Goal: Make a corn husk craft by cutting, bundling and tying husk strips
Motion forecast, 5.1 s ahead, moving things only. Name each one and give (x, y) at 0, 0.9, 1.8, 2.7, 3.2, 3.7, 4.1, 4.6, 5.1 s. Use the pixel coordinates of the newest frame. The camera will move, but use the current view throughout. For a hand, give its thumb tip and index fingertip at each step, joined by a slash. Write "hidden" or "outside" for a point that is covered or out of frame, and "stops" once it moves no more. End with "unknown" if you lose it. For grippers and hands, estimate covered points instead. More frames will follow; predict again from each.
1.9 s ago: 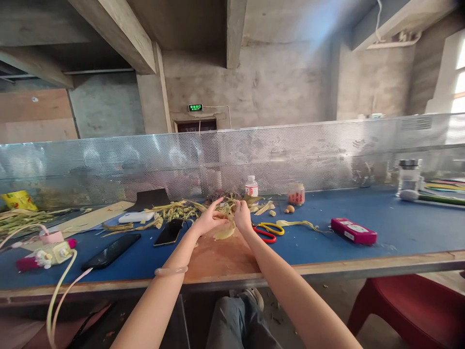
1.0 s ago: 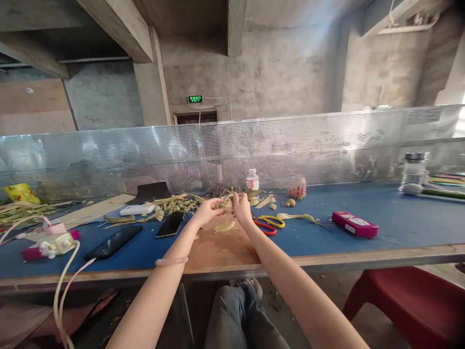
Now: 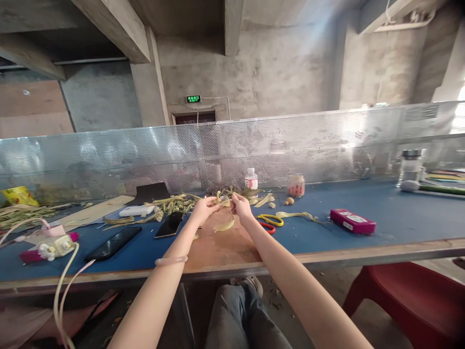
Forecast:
left hand: (222, 206)/(220, 200) (225, 212)/(226, 209) (224, 208)/(223, 211) (217, 202)/(218, 205) (217, 200)/(216, 204) (222, 202)/(220, 207) stops
right hand: (231, 194)/(229, 201) (224, 198)/(226, 205) (224, 199)/(225, 197) (217, 204)/(226, 208) (220, 199)/(223, 206) (222, 200)/(227, 206) stops

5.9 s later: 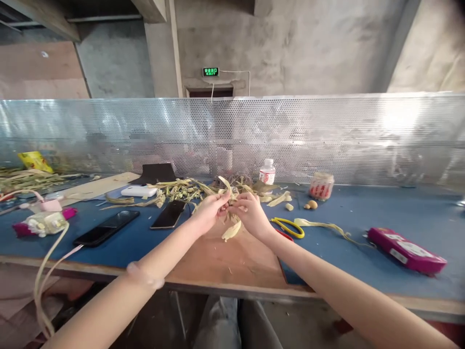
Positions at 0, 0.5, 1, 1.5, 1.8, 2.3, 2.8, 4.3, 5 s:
tied corn husk bundle: (231, 207) (246, 200) (250, 204) (246, 211) (245, 211) (246, 212) (246, 224) (245, 219) (245, 220)
left hand: (230, 192)/(226, 203) (238, 191)/(242, 194) (239, 208)/(242, 209) (244, 212)/(243, 219) (244, 211)/(242, 219) (240, 211)/(242, 214) (243, 221)/(245, 223) (244, 214)/(244, 217) (245, 213)/(245, 218)
right hand: (228, 207)/(230, 212) (251, 200)/(254, 213) (253, 205)/(252, 214) (249, 210)/(247, 218) (248, 211)/(247, 221) (251, 215)/(248, 221) (254, 222)/(249, 222) (251, 216)/(250, 221) (254, 215)/(250, 218)

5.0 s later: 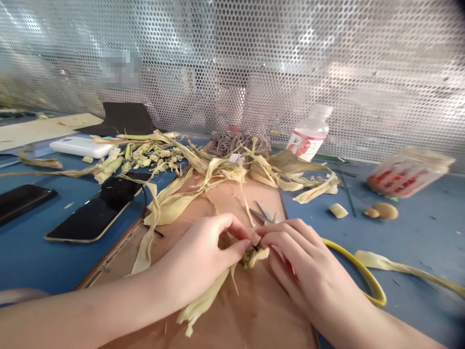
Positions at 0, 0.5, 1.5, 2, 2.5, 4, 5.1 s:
tied corn husk bundle: (249, 255) (252, 261) (249, 205) (234, 219) (246, 252) (265, 268) (272, 276)
left hand: (251, 238)/(249, 243) (247, 254)/(252, 242) (227, 215)/(217, 184) (226, 206)/(203, 169) (219, 224)/(193, 153) (231, 258)/(247, 264) (211, 212)/(221, 196)
right hand: (272, 247)/(261, 252) (268, 250)/(258, 252) (290, 261)/(282, 210) (271, 304)/(245, 288) (295, 295)/(280, 289) (275, 285)/(285, 305) (287, 288)/(261, 244)

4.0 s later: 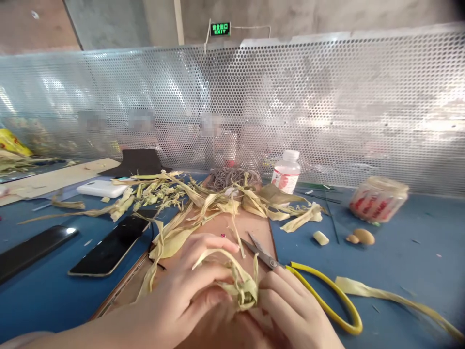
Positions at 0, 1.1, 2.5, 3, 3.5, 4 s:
tied corn husk bundle: (245, 291) (249, 297) (237, 301) (239, 311) (238, 304) (237, 310)
left hand: (219, 283)/(232, 289) (206, 245)/(216, 230) (239, 314)/(252, 286) (243, 337)/(255, 308) (238, 314)/(244, 299) (237, 321)/(232, 311)
right hand: (253, 306)/(259, 322) (260, 307)/(241, 270) (265, 328)/(236, 263) unknown

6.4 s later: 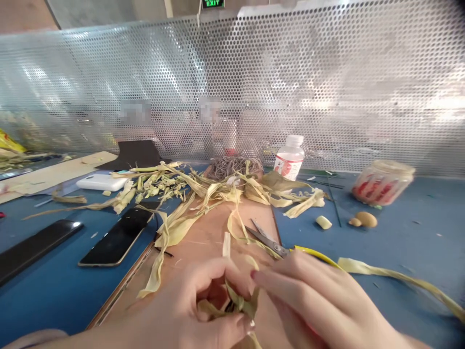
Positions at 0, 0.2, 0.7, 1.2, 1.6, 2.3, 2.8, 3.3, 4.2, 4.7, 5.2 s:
tied corn husk bundle: (240, 304) (243, 321) (246, 313) (234, 240) (235, 240) (235, 251) (236, 257) (233, 257) (223, 237) (225, 240) (227, 242)
left hand: (253, 320)/(242, 308) (252, 343)/(239, 322) (250, 336)/(244, 306) (199, 250)/(200, 231) (214, 252)/(222, 230) (216, 253)/(231, 242) (230, 264)/(239, 246) (236, 260)/(235, 257) (215, 231)/(218, 231) (219, 234)/(221, 236) (221, 235)/(221, 236)

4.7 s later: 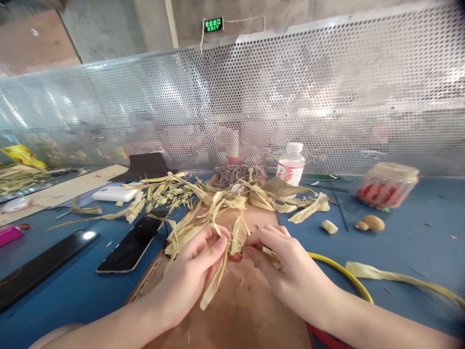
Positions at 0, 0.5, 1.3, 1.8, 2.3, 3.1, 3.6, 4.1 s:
tied corn husk bundle: (232, 244) (235, 246) (240, 260) (244, 266) (247, 265) (235, 249) stops
left hand: (227, 239)/(229, 241) (229, 240)/(228, 241) (241, 262)/(237, 258) (248, 271)/(240, 266) (247, 265)/(240, 266) (232, 245)/(226, 251) (229, 243)/(225, 246) (234, 243)/(228, 246)
right hand: (253, 249)/(246, 259) (250, 246)/(251, 261) (248, 241)/(246, 250) (248, 237)/(252, 249) (247, 236)/(254, 249) (245, 250)/(247, 267) (246, 247)/(254, 264) (251, 247)/(258, 264)

